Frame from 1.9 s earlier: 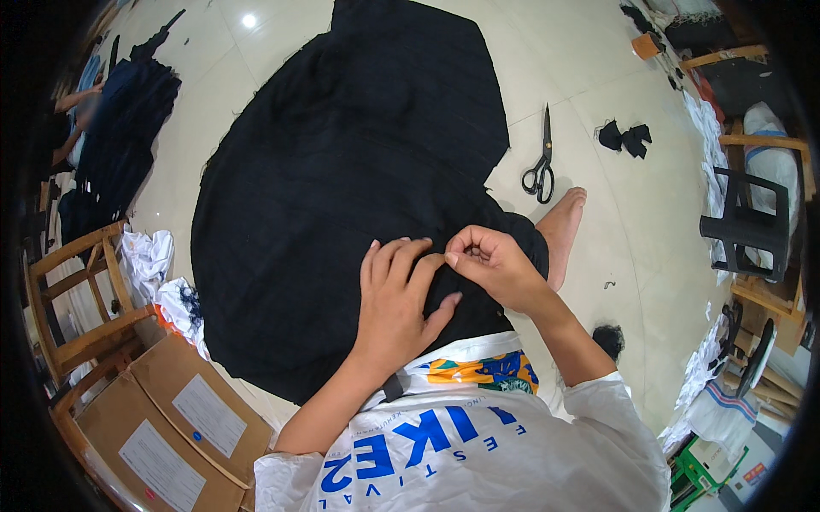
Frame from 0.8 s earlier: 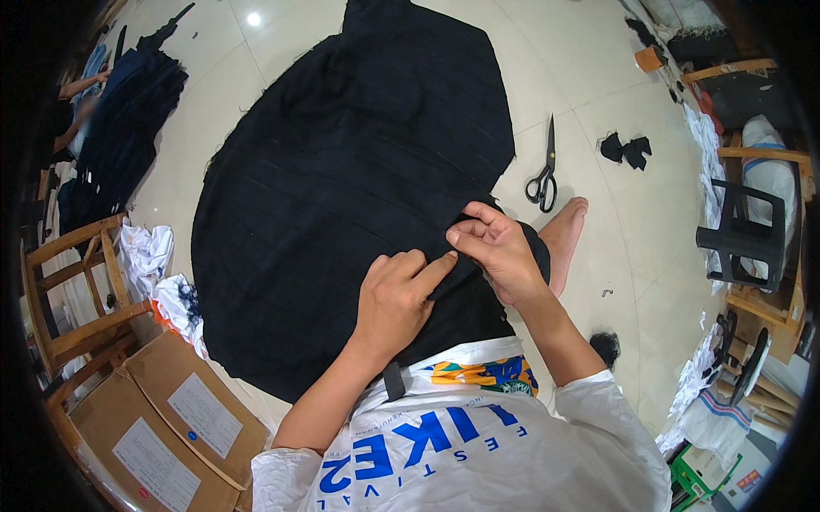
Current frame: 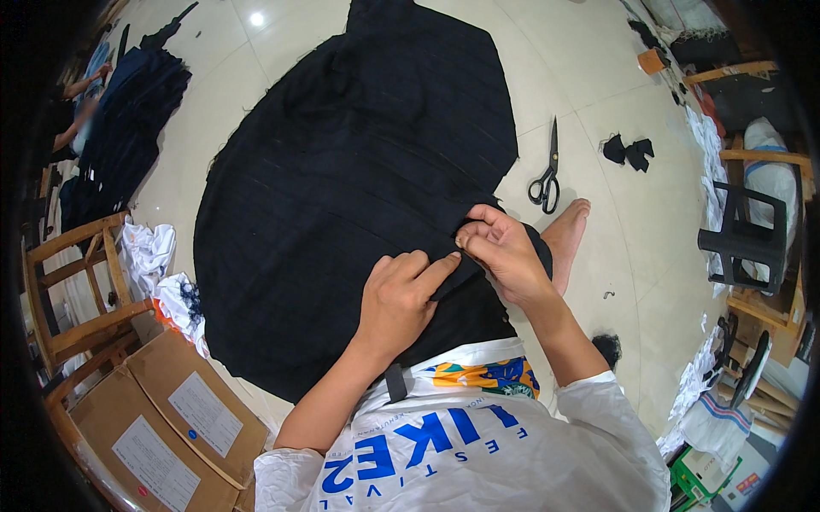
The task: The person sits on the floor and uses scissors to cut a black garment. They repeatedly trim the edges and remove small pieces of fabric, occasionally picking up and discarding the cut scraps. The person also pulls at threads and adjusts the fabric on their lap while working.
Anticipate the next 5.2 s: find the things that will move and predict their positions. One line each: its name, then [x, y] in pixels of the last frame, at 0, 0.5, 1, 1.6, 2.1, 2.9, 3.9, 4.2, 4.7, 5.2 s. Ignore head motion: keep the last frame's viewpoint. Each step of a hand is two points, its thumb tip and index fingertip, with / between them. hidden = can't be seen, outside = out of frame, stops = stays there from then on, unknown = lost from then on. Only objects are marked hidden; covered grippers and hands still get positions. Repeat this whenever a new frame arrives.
large black fabric piece: [359, 192] [356, 193] [347, 168] [339, 176] [339, 187] [343, 189] [320, 197] [318, 192] [326, 196] [354, 192]
left hand: [434, 284]/[456, 259] [429, 241]/[441, 219] [472, 255]/[480, 248] [471, 245]/[481, 218] [434, 206]/[438, 167] [428, 202]/[434, 167] [396, 182]/[391, 149] [397, 182]/[391, 149] [394, 184]/[391, 152] [390, 183]/[390, 153]
right hand: [462, 240]/[460, 221] [508, 274]/[492, 237] [608, 291]/[609, 261] [494, 254]/[507, 277] [605, 354]/[617, 366] [488, 274]/[493, 270] [457, 235]/[474, 241] [554, 298]/[564, 314] [600, 292]/[597, 293] [475, 261]/[474, 252]

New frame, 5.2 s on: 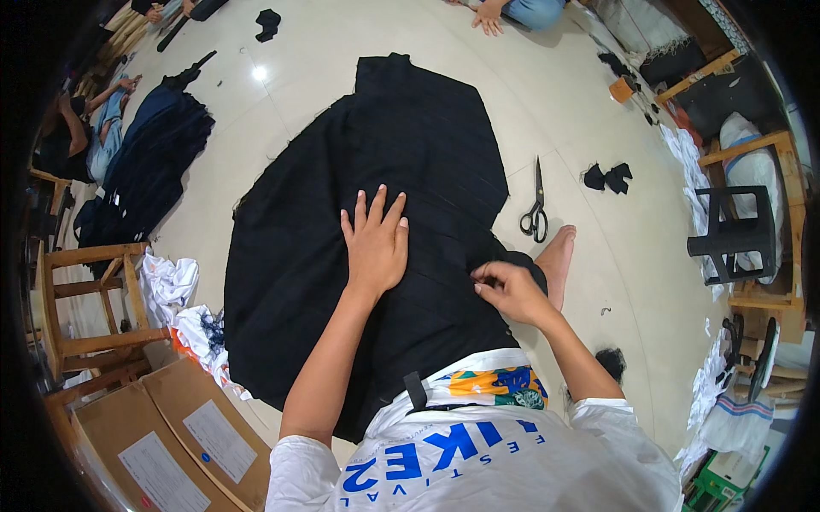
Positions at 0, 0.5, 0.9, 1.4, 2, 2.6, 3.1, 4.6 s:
large black fabric piece: [372, 230] [377, 229] [376, 232] [364, 231] [353, 239] [365, 245] [373, 239] [375, 250]
long black thread strand: hidden hidden hidden hidden [582, 323] [578, 339] hidden hidden
left hand: [402, 221]/[401, 197] [400, 222]/[397, 198] [367, 213]/[357, 191] [273, 191]/[245, 189] [197, 148]/[192, 155] [221, 154]/[225, 162] [326, 199]/[319, 182] [359, 221]/[362, 199]
right hand: [478, 285]/[476, 278] [497, 282]/[493, 285] [484, 230]/[485, 239] [460, 273]/[481, 280] [613, 305]/[617, 316] [635, 278]/[633, 279] [492, 286]/[495, 294] [653, 327]/[651, 333]

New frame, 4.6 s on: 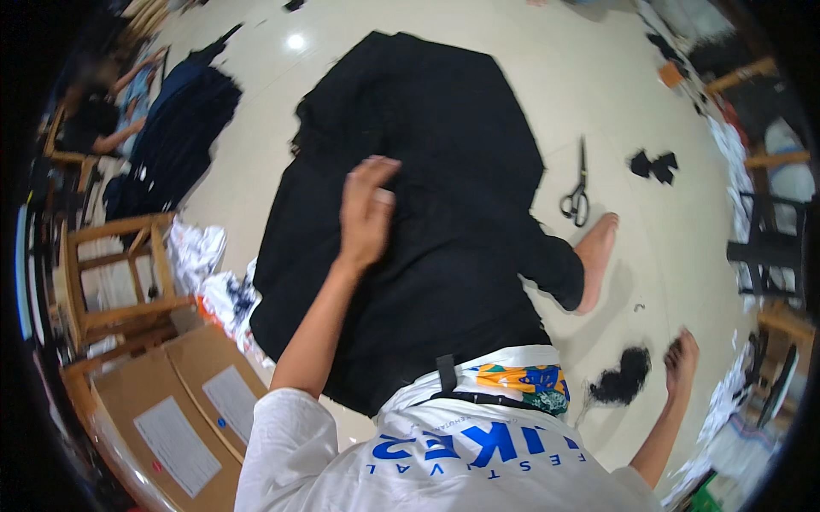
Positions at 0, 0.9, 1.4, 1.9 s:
large black fabric piece: [404, 224] [401, 211] [390, 216] [367, 216]
left hand: [387, 193]/[392, 169] [271, 148]/[277, 152] [258, 146]/[266, 152] [198, 150]/[208, 150]
right hand: [683, 333]/[681, 339] [660, 277]/[665, 276] [525, 259]/[530, 267] [605, 248]/[604, 256]

